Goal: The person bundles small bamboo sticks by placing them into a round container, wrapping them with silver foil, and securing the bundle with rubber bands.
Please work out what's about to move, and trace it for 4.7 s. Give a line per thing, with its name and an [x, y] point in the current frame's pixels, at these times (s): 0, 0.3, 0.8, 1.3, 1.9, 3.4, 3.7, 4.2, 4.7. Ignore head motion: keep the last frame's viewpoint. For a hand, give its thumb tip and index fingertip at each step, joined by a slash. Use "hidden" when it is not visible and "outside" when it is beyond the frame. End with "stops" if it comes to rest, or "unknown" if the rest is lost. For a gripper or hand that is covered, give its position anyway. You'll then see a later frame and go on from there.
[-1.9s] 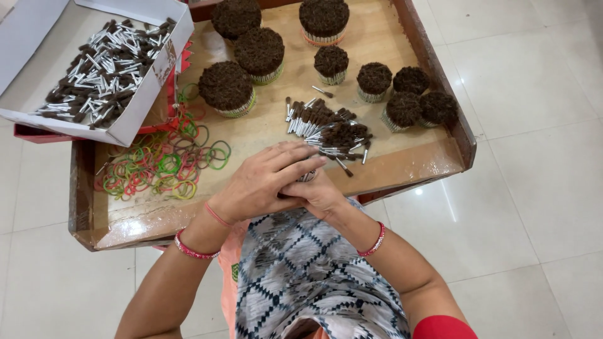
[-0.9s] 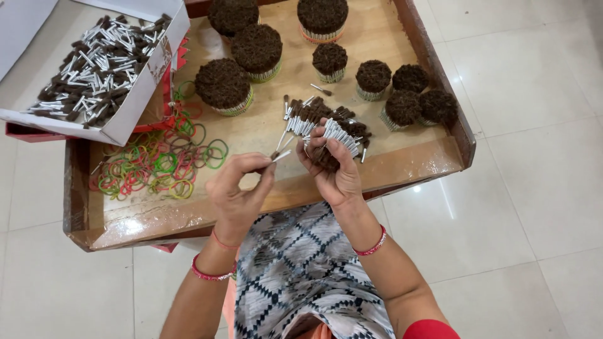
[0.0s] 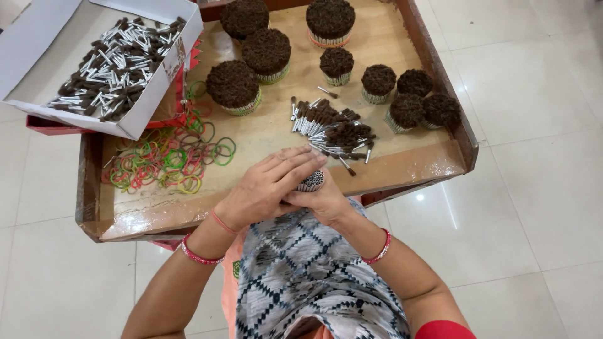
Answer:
bundle of brown-tipped silver sticks: [309, 180] [309, 185] [312, 191] [309, 197] [306, 144] [299, 183] [307, 174] [321, 167] [313, 190]
green rubber band: hidden hidden hidden hidden [227, 134] [314, 182] [307, 196] [320, 184] [314, 200]
left hand: [301, 200]/[320, 159] [300, 207]/[320, 172] [304, 215]/[312, 171] [301, 227]/[311, 186] [222, 128]/[223, 120] [316, 208]/[303, 149] [314, 203]/[289, 152] [289, 190]/[290, 158] [308, 209]/[319, 169]
right hand: [289, 196]/[291, 159] [290, 200]/[287, 168] [295, 209]/[288, 176] [294, 216]/[285, 188] [285, 159]/[289, 131] [289, 195]/[298, 157] [289, 188]/[316, 145] [301, 188]/[306, 155] [296, 208]/[295, 170]

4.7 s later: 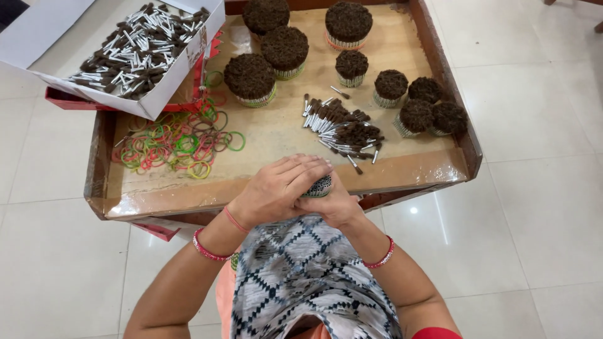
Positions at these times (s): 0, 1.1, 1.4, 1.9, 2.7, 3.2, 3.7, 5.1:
bundle of brown-tipped silver sticks: [318, 186] [272, 146] [274, 141] [274, 141] [273, 144] [277, 142] [281, 139] [276, 144]
left hand: [312, 203]/[327, 163] [279, 169]/[263, 126] [270, 151]/[247, 105] [301, 132]/[291, 107] [281, 165]/[268, 122] [307, 135]/[306, 104] [293, 120]/[285, 88] [285, 154]/[286, 119]
right hand: [299, 202]/[301, 165] [285, 163]/[289, 130] [298, 166]/[291, 118] [315, 161]/[315, 145] [289, 166]/[293, 134] [315, 155]/[314, 134] [291, 166]/[304, 140] [324, 168]/[318, 152]

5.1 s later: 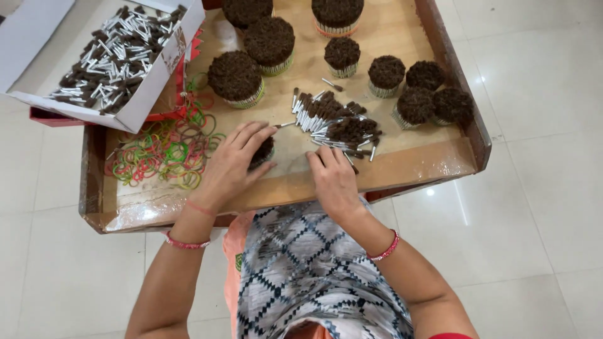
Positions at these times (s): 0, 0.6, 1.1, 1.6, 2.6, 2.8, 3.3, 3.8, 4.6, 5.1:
bundle of brown-tipped silver sticks: [261, 151] [254, 144] [256, 150] [253, 146] [234, 129] stops
bunch of brown-tipped silver sticks: hidden hidden hidden hidden [348, 183] [374, 182] [371, 180] [350, 168] [330, 142] [341, 148]
left hand: [272, 160]/[269, 123] [268, 157]/[268, 121] [267, 163]/[273, 128] [265, 163]/[267, 131] [341, 189]/[345, 169] [325, 149]/[329, 122] [338, 138]/[347, 114] [338, 132]/[342, 118] [335, 163]/[341, 105] [305, 99]/[291, 79]
right hand: [316, 170]/[309, 154] [323, 166]/[311, 151] [323, 166]/[310, 152] [319, 164]/[309, 153] [363, 176]/[352, 172] [384, 174]/[371, 173] [386, 170]/[369, 169] [368, 145]/[335, 149] [324, 142]/[316, 136] [335, 138]/[324, 139]

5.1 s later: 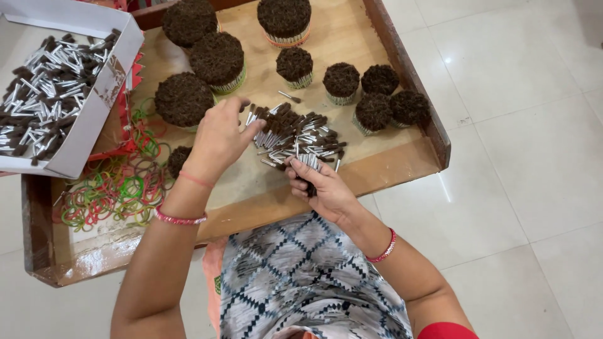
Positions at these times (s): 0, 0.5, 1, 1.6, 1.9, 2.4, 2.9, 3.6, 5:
bunch of brown-tipped silver sticks: [306, 171] [309, 172] [294, 172] [292, 150] [283, 155] [295, 141] [284, 154] [289, 198] [299, 166]
left hand: [263, 125]/[247, 105] [275, 131]/[266, 115] [282, 159]/[286, 144] [279, 180]/[270, 129] [284, 180]/[296, 127] [281, 158]/[267, 124] [260, 168]/[254, 161] [295, 233]/[304, 179] [281, 202]/[299, 186]
right hand: [299, 162]/[288, 164] [304, 161]/[293, 160] [304, 141]/[279, 155] [285, 148]/[278, 142] [275, 157]/[269, 147] [288, 133]/[280, 131] [292, 133]/[280, 133] [279, 194]/[271, 184] [293, 158]/[286, 156]

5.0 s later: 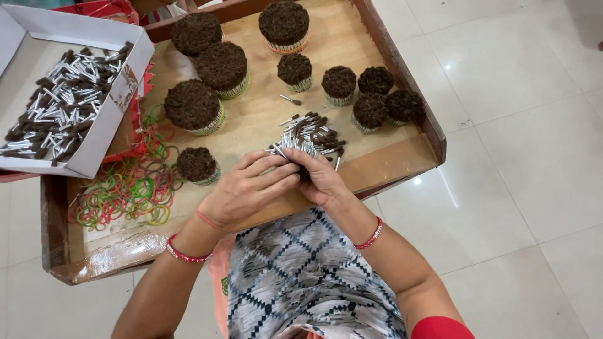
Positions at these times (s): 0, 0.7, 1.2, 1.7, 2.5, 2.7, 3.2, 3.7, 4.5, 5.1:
bunch of brown-tipped silver sticks: [297, 158] [293, 152] [294, 159] [331, 163] [290, 166] [294, 154] [309, 139] [306, 139] [299, 143] [295, 158]
left hand: [279, 192]/[296, 175] [289, 173]/[295, 125] [268, 144]/[268, 134] [276, 168]/[276, 138] [274, 169]/[281, 153] [276, 171]/[280, 162] [263, 138]/[266, 132] [270, 136]/[275, 129] [275, 125]/[271, 118] [291, 180]/[301, 139]
right hand: [292, 152]/[285, 151] [284, 153]/[282, 142] [285, 156]/[282, 152] [322, 156]/[319, 155] [292, 145]/[280, 150] [286, 145]/[279, 144] [299, 130]/[298, 128] [293, 133]/[293, 127] [290, 136]/[286, 131] [287, 154]/[284, 145]

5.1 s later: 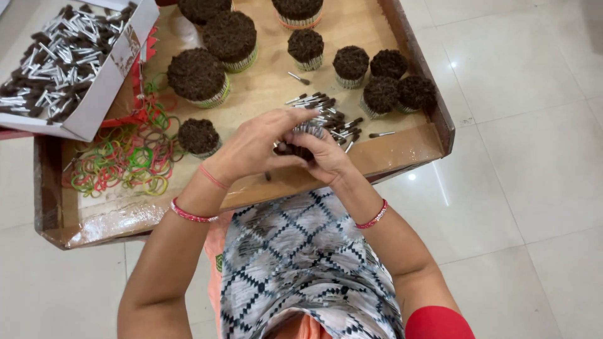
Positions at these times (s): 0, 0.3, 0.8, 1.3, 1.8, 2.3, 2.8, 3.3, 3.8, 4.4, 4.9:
bunch of brown-tipped silver sticks: [302, 138] [330, 134] [340, 139] [317, 146] [364, 138] [329, 135] [319, 139] [331, 136] [356, 138] [336, 133] [343, 124]
left hand: [298, 160]/[313, 118] [243, 159]/[250, 147] [286, 131]/[284, 119] [296, 135]/[299, 118] [324, 103]/[323, 86] [312, 144]/[321, 130] [320, 167]/[323, 103] [301, 85]/[307, 77] [299, 93]/[298, 83] [301, 103]/[304, 89] [292, 121]/[298, 110]
right hand: [294, 134]/[292, 126] [318, 129]/[315, 124] [330, 133]/[328, 127] [316, 136]/[310, 135] [357, 132]/[352, 130] [330, 125]/[319, 129] [306, 142]/[307, 129] [320, 132]/[317, 128] [346, 134]/[342, 130] [333, 120]/[323, 122] [334, 119]/[333, 113]

